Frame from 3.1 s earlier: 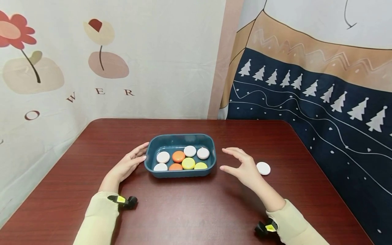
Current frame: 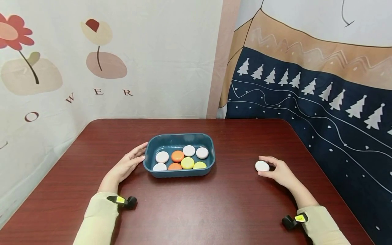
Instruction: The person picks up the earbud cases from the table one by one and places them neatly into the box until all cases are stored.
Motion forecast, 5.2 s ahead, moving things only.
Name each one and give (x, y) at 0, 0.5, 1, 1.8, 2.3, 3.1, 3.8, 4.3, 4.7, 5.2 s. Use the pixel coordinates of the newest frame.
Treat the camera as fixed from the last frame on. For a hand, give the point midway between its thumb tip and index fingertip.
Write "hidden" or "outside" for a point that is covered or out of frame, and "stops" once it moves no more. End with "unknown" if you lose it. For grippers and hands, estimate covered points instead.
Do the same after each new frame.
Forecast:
white round earbud case: (262, 167) (262, 167) (262, 167) (256, 164) (247, 160) (235, 155) (225, 153) (215, 151) (207, 149) (199, 148)
right hand: (254, 165) (254, 165) (254, 165) (248, 163) (239, 159) (227, 154) (215, 151) (206, 149) (198, 149) (189, 147)

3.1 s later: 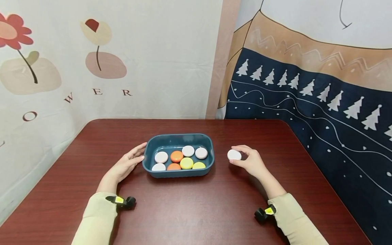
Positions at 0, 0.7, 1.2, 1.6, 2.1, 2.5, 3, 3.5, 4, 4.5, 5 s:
white round earbud case: (234, 155) (224, 153) (214, 151) (206, 149) (199, 148) (192, 147) (185, 144) (178, 144) (175, 145) (171, 143) (170, 148)
right hand: (226, 154) (215, 151) (205, 150) (197, 149) (188, 147) (182, 146) (175, 142) (168, 143) (165, 143) stops

